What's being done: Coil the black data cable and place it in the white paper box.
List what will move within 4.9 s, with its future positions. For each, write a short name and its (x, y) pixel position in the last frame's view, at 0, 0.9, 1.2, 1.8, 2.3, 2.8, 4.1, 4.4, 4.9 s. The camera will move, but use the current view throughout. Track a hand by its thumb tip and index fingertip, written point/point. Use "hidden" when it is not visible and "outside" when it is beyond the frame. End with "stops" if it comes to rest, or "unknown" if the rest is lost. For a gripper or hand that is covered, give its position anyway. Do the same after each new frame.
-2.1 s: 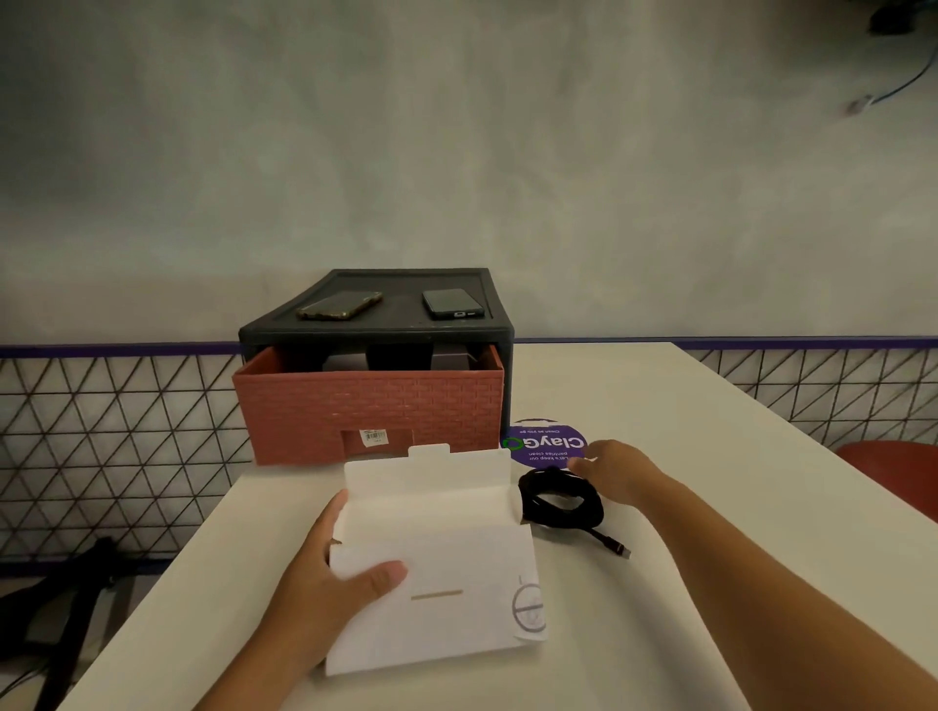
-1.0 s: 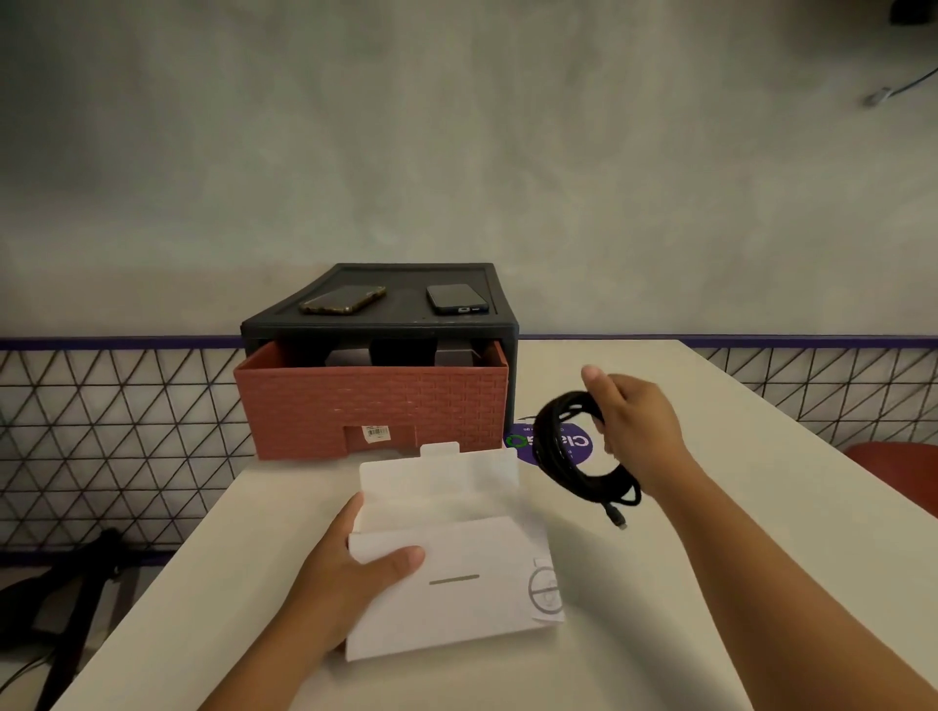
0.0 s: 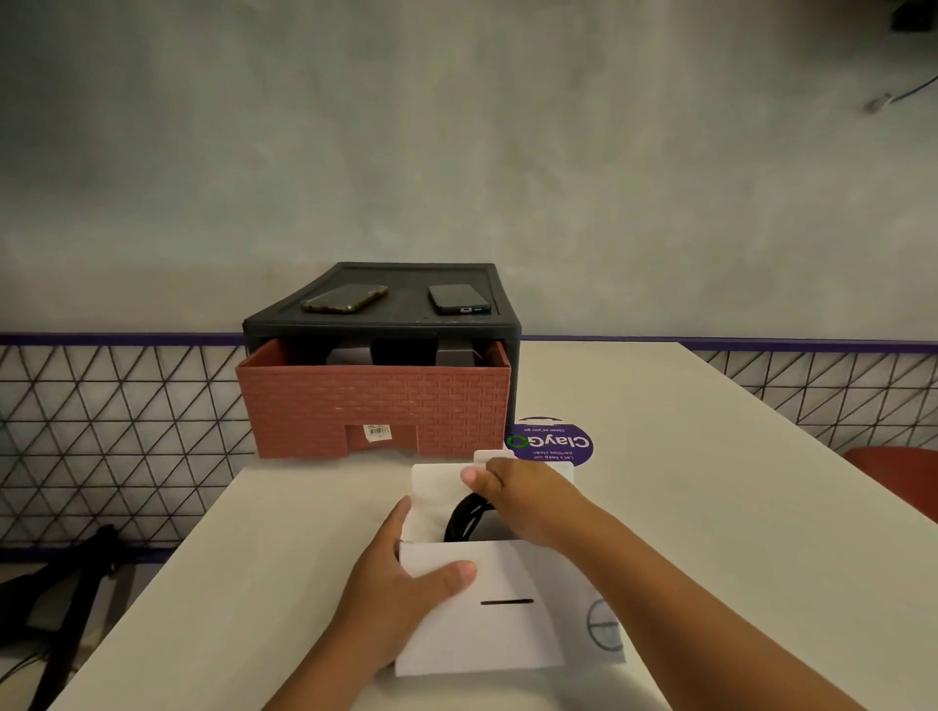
coiled black data cable: (472, 520) (503, 535) (508, 529) (508, 529) hidden hidden hidden hidden hidden
white paper box: (506, 586) (496, 586) (499, 578) (514, 578) (534, 584) (552, 578) (579, 591) (583, 610) (574, 633)
left hand: (482, 580)/(419, 486) (467, 560)/(414, 480) (455, 541)/(393, 477) (457, 551)/(431, 492) (495, 541)/(460, 510) (520, 511)/(505, 497) (579, 597)/(530, 541) (572, 609)/(538, 567) (535, 562)/(533, 577)
right hand: (461, 465)/(494, 501) (511, 550)/(484, 522) (552, 528)/(567, 467) (577, 537)/(603, 477) (575, 556)/(593, 525) (575, 521)/(598, 518) (616, 601)/(634, 538) (632, 599)/(658, 588) (645, 596)/(625, 572)

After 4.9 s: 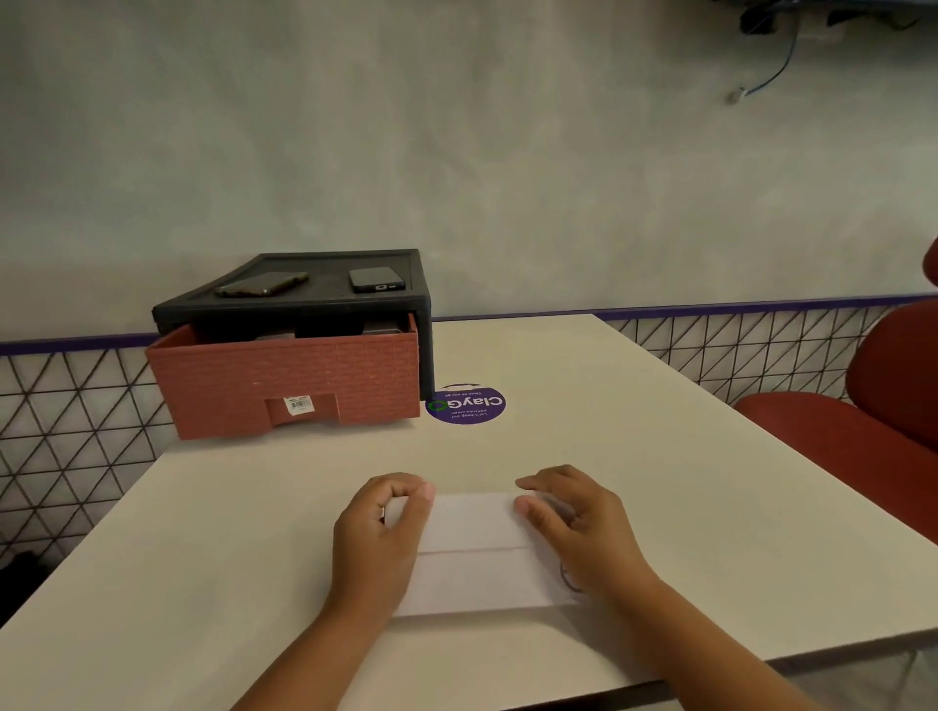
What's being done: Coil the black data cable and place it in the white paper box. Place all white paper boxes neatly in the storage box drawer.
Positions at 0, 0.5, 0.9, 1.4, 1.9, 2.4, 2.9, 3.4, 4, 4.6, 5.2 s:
white paper box: (479, 551) (476, 512) (484, 496) (503, 491) (504, 484) (496, 479) (514, 485) (514, 485) (514, 485) (514, 485) (521, 500)
red plastic drawer: (287, 383) (287, 383) (287, 383) (287, 383) (287, 383) (287, 383) (287, 383) (293, 385) (283, 416) (264, 518) (241, 500)
left hand: (430, 485)/(428, 498) (429, 445)/(428, 467) (426, 448)/(427, 458) (444, 434)/(427, 407) (508, 488)/(468, 446) (482, 486)/(481, 440) (365, 391)/(360, 396) (270, 348)/(288, 383) (249, 376)/(272, 390) (188, 472)/(237, 474) (445, 551)/(428, 547)
right hand: (519, 499)/(510, 487) (510, 473)/(522, 471) (540, 442)/(531, 428) (529, 513)/(551, 478) (499, 559)/(500, 460) (493, 532)/(498, 442) (465, 414)/(474, 369) (402, 294)/(414, 276) (404, 304)/(404, 288) (402, 303)/(414, 282) (464, 430)/(471, 441)

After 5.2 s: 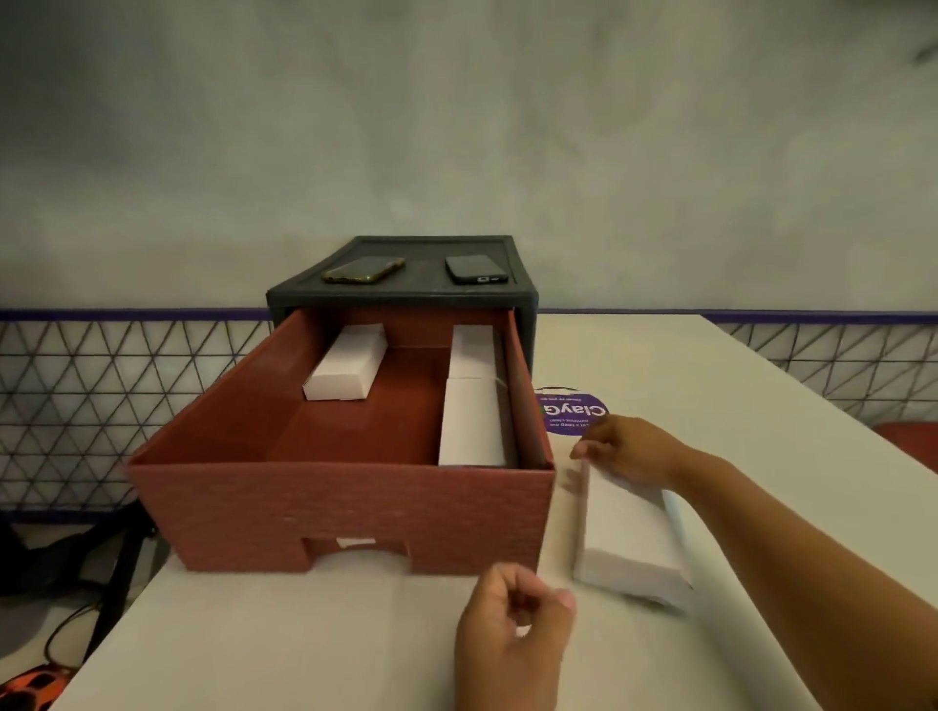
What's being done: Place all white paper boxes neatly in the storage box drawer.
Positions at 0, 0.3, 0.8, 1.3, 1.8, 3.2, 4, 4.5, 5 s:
white paper box: (630, 531) (673, 531) (709, 612) (719, 567) (701, 246) (324, 250) (309, 421) (258, 417) (274, 447)
left hand: (579, 607)/(553, 594) (657, 586)/(596, 506) (645, 542)/(607, 512) (702, 516)/(651, 475) (639, 198)/(603, 187) (335, 220)/(315, 209) (277, 373)/(286, 355) (263, 426)/(234, 347) (235, 447)/(223, 340)
right hand: (571, 446)/(575, 457) (684, 450)/(695, 479) (768, 546)/(764, 564) (772, 522)/(773, 527) (788, 178)/(769, 188) (341, 206)/(357, 263) (339, 423)/(351, 444) (270, 503)/(318, 419) (276, 515)/(309, 413)

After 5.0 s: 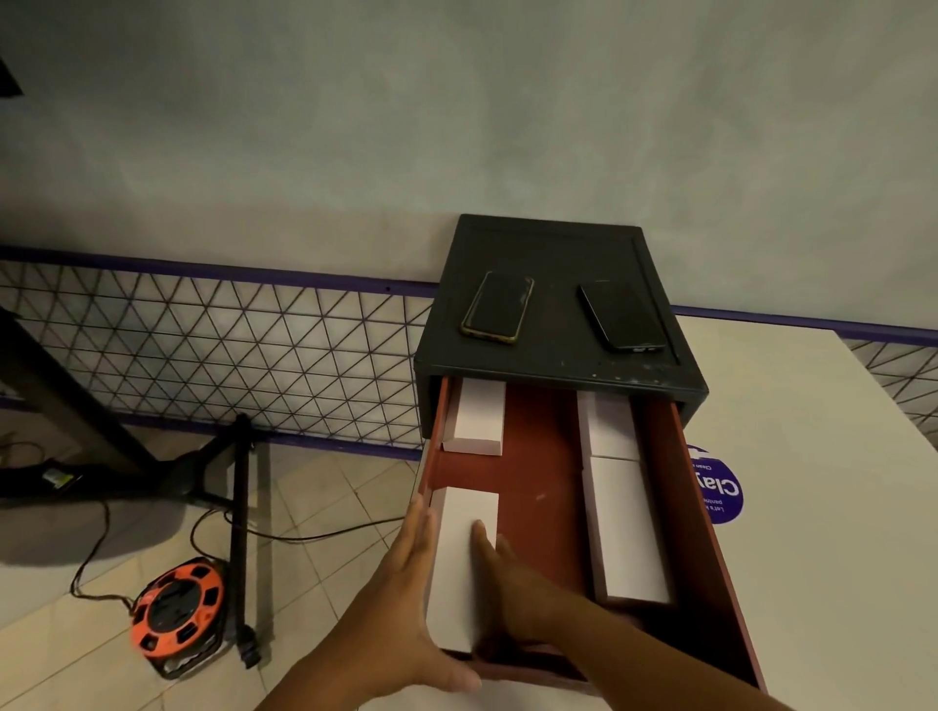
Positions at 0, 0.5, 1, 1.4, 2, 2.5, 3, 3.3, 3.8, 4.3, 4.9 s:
white paper box: (460, 567) (467, 504) stops
white paper box: (627, 531) (627, 531) (627, 531) (627, 531) (627, 531) (620, 532) (628, 550) (625, 538) (622, 518) (626, 532) (626, 532)
left hand: (494, 680)/(426, 494) (486, 661)/(429, 493) (489, 666)/(418, 493) (459, 607)/(420, 486) (475, 631)/(418, 491) (490, 671)/(421, 497) stops
right hand: (470, 634)/(474, 509) (477, 568)/(487, 471) (476, 463)/(506, 445) (494, 419)/(491, 435) (523, 428)/(523, 416) (576, 484)/(576, 459) (565, 537)/(553, 481) (586, 597)/(570, 536) (585, 586)/(584, 525) (562, 450)/(581, 432) (559, 454)/(573, 424)

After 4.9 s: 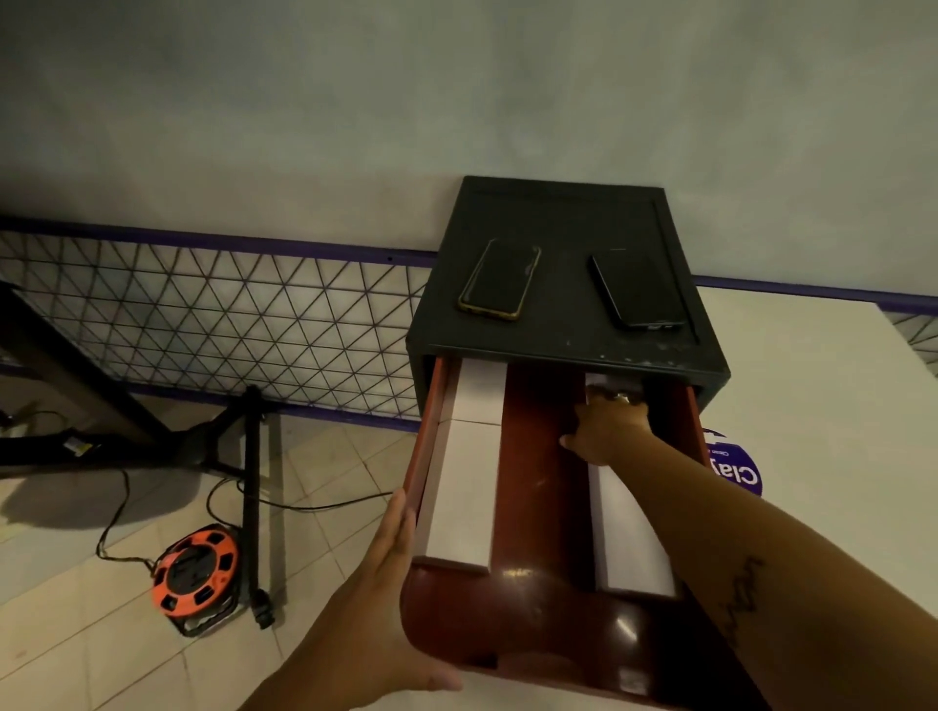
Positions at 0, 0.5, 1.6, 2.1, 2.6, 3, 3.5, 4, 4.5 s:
white paper box: (462, 494) (462, 494) (462, 494) (462, 494) (462, 494) (462, 494) (483, 423) (489, 419) (495, 401)
red plastic drawer: (560, 645) (560, 645) (553, 623) (548, 532) (544, 483) (547, 498) (547, 523) (540, 493) (554, 487)
white paper box: (632, 520) (625, 508) (633, 427) stops
left hand: (474, 681)/(402, 488) (476, 705)/(404, 489) (479, 678)/(385, 490) (479, 540)/(418, 402) (481, 481)/(425, 357) (483, 507)/(437, 498) (504, 477)/(519, 416) (473, 425)/(514, 394) (515, 461)/(505, 342)
right hand: (562, 438)/(579, 406) (608, 580)/(583, 516) (666, 684)/(774, 575) (653, 561)/(724, 465) (637, 503)/(695, 416) (656, 516)/(656, 505) (657, 544)/(666, 460) (639, 509)/(673, 437) (645, 509)/(714, 389)

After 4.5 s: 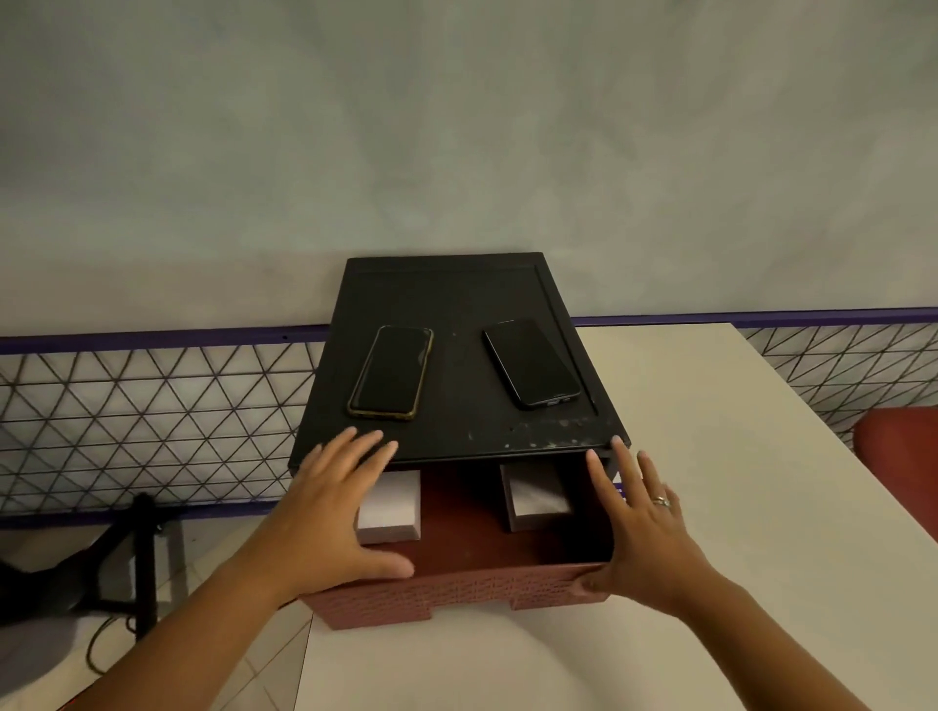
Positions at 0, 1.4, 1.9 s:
red plastic drawer: (466, 583) (465, 466) (465, 469)
left hand: (416, 572)/(397, 433) (355, 498)/(371, 422) (340, 467)/(380, 395)
right hand: (564, 582)/(603, 447) (582, 491)/(590, 432) (571, 459)/(583, 395)

